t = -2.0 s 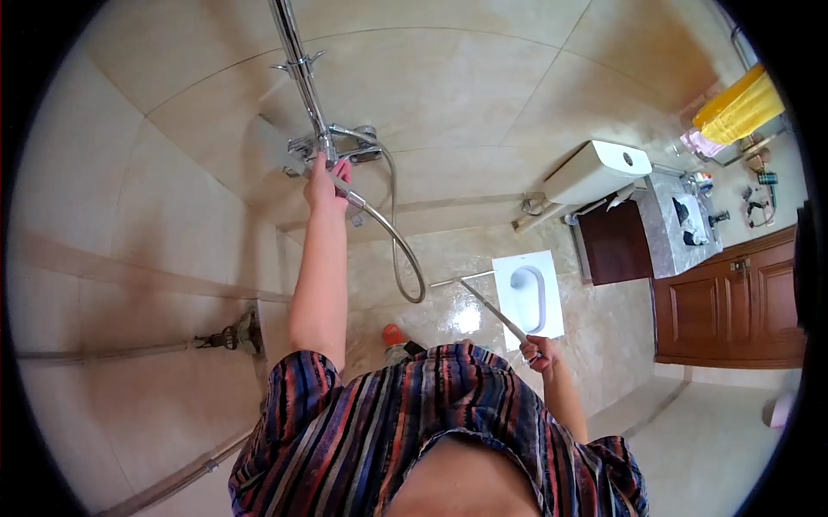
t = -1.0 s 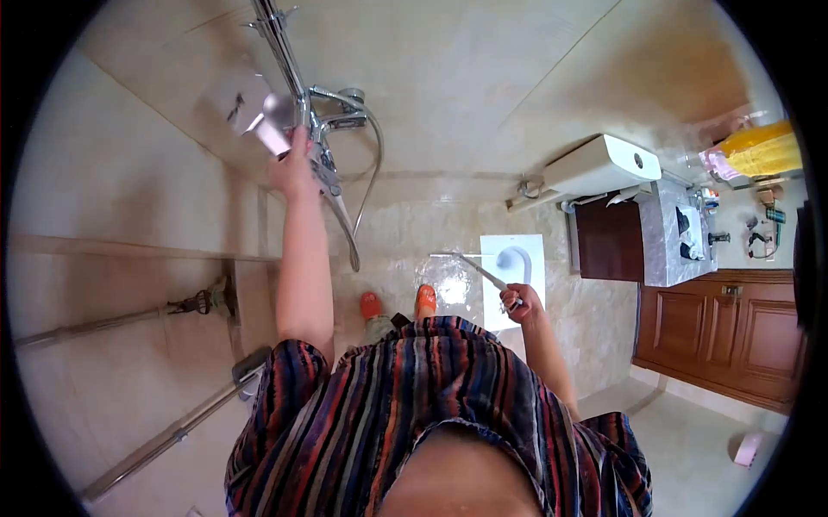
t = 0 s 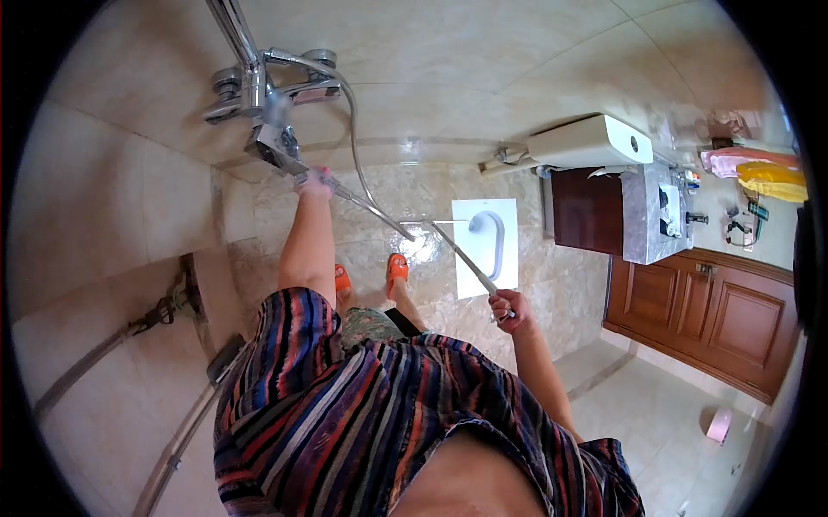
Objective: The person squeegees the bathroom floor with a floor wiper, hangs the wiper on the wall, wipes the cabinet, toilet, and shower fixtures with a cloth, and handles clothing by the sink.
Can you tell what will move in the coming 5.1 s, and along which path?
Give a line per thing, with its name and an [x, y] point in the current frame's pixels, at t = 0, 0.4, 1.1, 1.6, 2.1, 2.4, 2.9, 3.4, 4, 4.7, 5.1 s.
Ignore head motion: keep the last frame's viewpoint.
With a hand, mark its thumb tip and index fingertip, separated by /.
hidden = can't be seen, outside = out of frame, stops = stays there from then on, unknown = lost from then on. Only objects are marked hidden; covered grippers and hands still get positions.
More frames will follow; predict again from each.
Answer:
long-handled floor squeegee: [463, 257] [465, 260] [477, 264] [482, 266] [494, 273] [497, 273] [493, 270] [485, 275] [457, 288] [348, 259] [486, 297]
chrome handheld shower head with hose: [285, 158] [310, 208] [249, 177] [253, 176] hidden hidden hidden hidden hidden hidden hidden
left hand: [302, 162]/[309, 164] [319, 200]/[325, 211] [277, 175]/[284, 164] [275, 160]/[276, 153] unknown
right hand: [499, 289]/[500, 297] [500, 290]/[503, 296] [504, 279]/[509, 286] [503, 278]/[509, 284] [508, 266]/[512, 271] [512, 265]/[514, 269] [509, 267]/[509, 270] [499, 275]/[500, 282] [485, 343]/[489, 346] [405, 281]/[392, 268] [535, 344]/[529, 329]

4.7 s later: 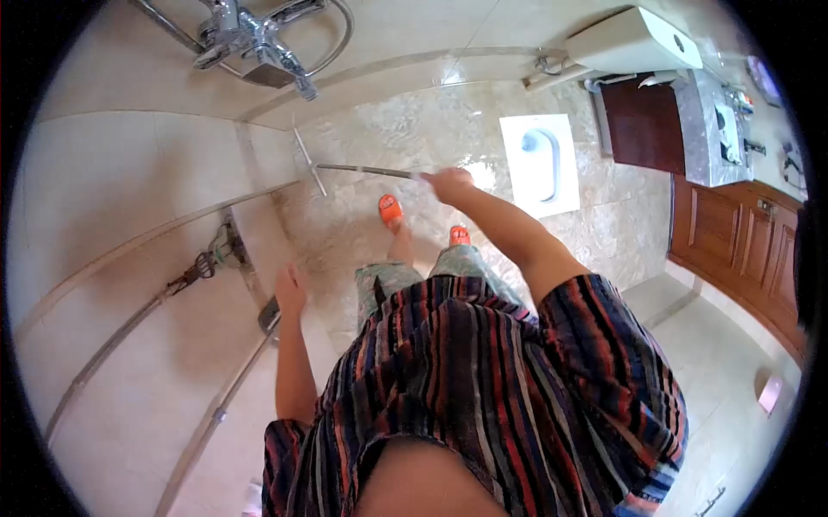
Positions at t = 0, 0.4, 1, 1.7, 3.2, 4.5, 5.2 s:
long-handled floor squeegee: [375, 171] [537, 206] [566, 164] [555, 262] [501, 352] [529, 354] [582, 311]
left hand: [305, 272]/[293, 265] [387, 341]/[380, 340] [416, 375]/[409, 375] [439, 378]/[436, 376] [464, 422]/[465, 422] [487, 418]/[483, 417] [491, 421]/[485, 420]
right hand: [440, 187]/[425, 176] [593, 263]/[586, 245] [594, 204]/[587, 200] [605, 318]/[601, 303] [544, 366]/[547, 356] [579, 361]/[572, 355] [631, 331]/[626, 322]

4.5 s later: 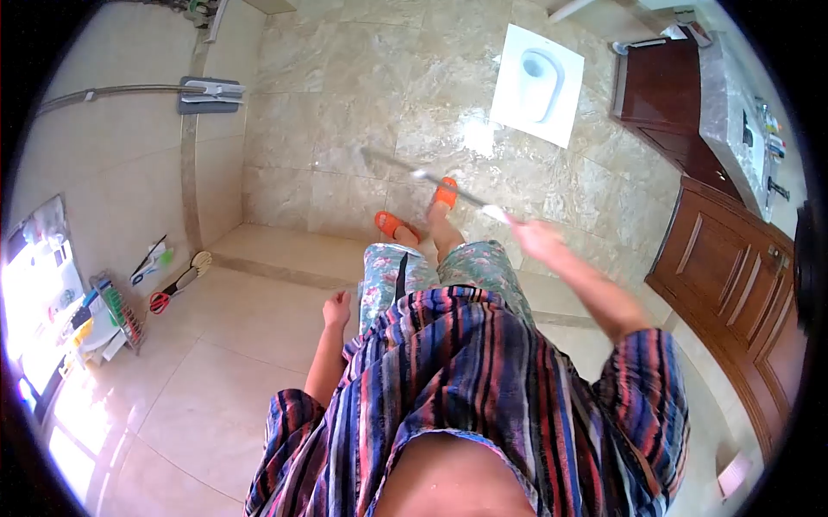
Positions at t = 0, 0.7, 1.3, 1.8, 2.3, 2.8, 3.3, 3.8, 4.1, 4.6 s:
long-handled floor squeegee: [437, 182] [538, 169] [393, 74] [349, 50] [534, 60] outside outside [575, 34] [592, 63] [566, 73]
left hand: [348, 295]/[345, 296] [349, 297]/[344, 297] [301, 236]/[301, 244] [245, 214]/[249, 219] [260, 135]/[261, 147] [267, 99]/[267, 108] [297, 54]/[288, 66] outside outside outside
right hand: [517, 233]/[508, 222] [611, 233]/[605, 219] [472, 125]/[464, 114] [422, 80]/[412, 72] [573, 120]/[571, 113] outside [587, 42]/[583, 43] [590, 91]/[589, 92] [569, 93]/[575, 95] [555, 131]/[558, 129]

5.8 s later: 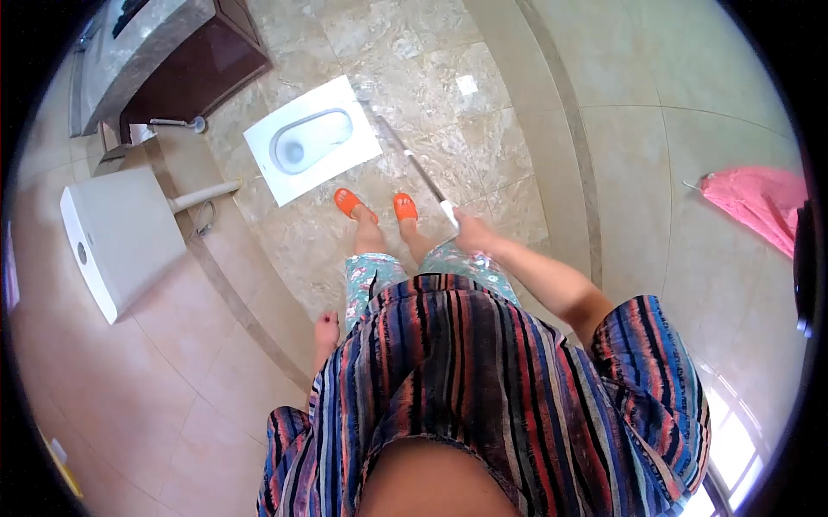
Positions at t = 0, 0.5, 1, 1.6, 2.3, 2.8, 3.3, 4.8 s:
long-handled floor squeegee: [411, 158] [483, 165] [447, 174] [468, 74] [439, 59] [480, 9] [513, 37] outside
left hand: [333, 311]/[334, 318] [285, 277]/[288, 284] [279, 261]/[280, 268] [295, 271]/[299, 276] [389, 228]/[387, 237] [378, 242]/[377, 250] [382, 167]/[378, 175] [408, 174]/[408, 180]
right hand: [459, 236]/[452, 209] [520, 267]/[521, 247] [480, 268]/[479, 243] [525, 147]/[519, 131] [508, 120]/[497, 107] [549, 70]/[540, 65] [569, 104]/[566, 102] outside

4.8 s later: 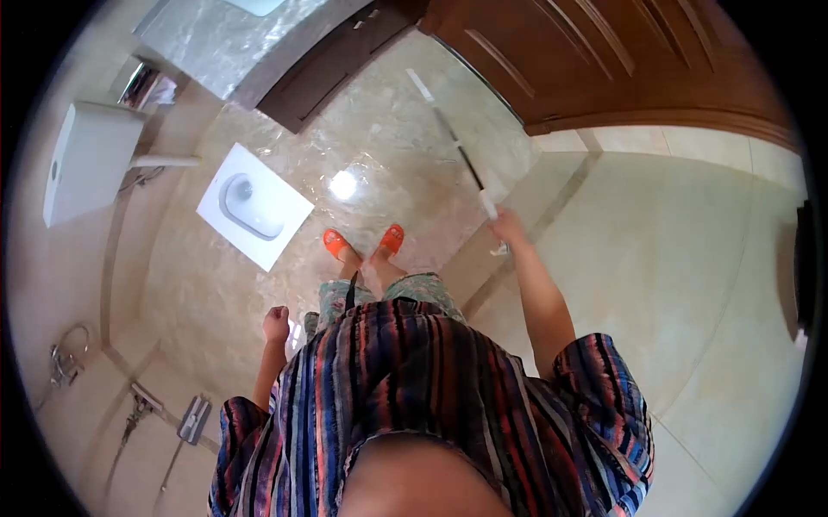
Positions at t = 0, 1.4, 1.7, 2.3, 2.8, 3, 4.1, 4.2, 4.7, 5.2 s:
long-handled floor squeegee: [459, 147] [408, 131] [344, 201] [271, 210] [205, 199] [196, 164] [172, 192] [166, 193] [156, 180] [196, 165]
left hand: [285, 308]/[284, 310] [340, 337]/[341, 340] [319, 336]/[321, 336] [321, 386]/[326, 386] [309, 381]/[313, 380] [307, 382]/[311, 382] [331, 352]/[337, 352] [334, 352]/[341, 352] [359, 344]/[366, 343] [324, 351]/[331, 351]
right hand: [491, 221]/[492, 208] [455, 186]/[457, 185] [409, 251]/[413, 244] [316, 236]/[313, 234] [272, 195]/[269, 191] [245, 160]/[243, 154] [213, 163]/[210, 162] [207, 164]/[206, 163] [188, 139]/[188, 140] [244, 153]/[245, 145]

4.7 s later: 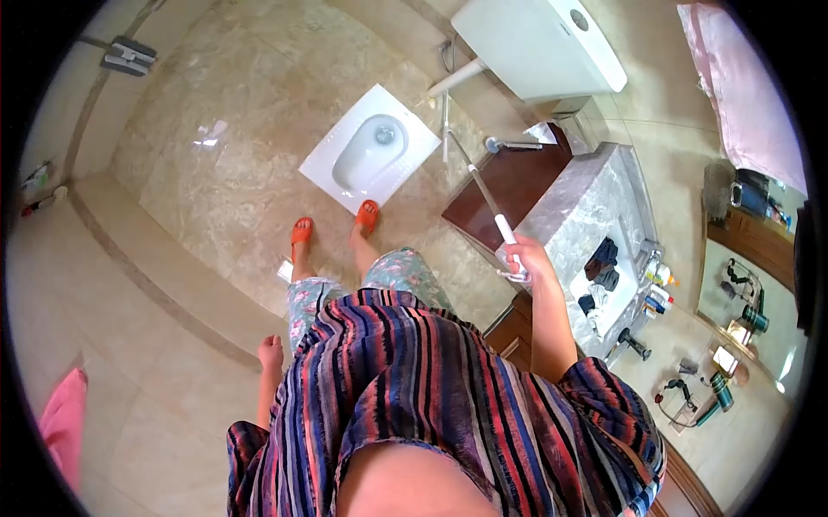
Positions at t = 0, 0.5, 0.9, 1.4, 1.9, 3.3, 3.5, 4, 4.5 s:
long-handled floor squeegee: [476, 174] [462, 193] [477, 175] [423, 160] [409, 139] [267, 292] [275, 291] [346, 253] [281, 295]
left hand: [276, 336]/[275, 338] [261, 306]/[259, 308] [253, 299]/[252, 300] [260, 308]/[259, 309] [264, 349]/[263, 350] [271, 363]/[271, 363] [283, 390]/[284, 390] [307, 360]/[308, 359] [313, 386]/[314, 386]
right hand: [508, 248]/[506, 243] [467, 261]/[471, 254] [479, 222]/[480, 221] [465, 235]/[470, 212] [448, 220]/[445, 197] [327, 305]/[317, 293] [341, 302]/[331, 292] [410, 288]/[407, 273] [328, 288]/[325, 281]

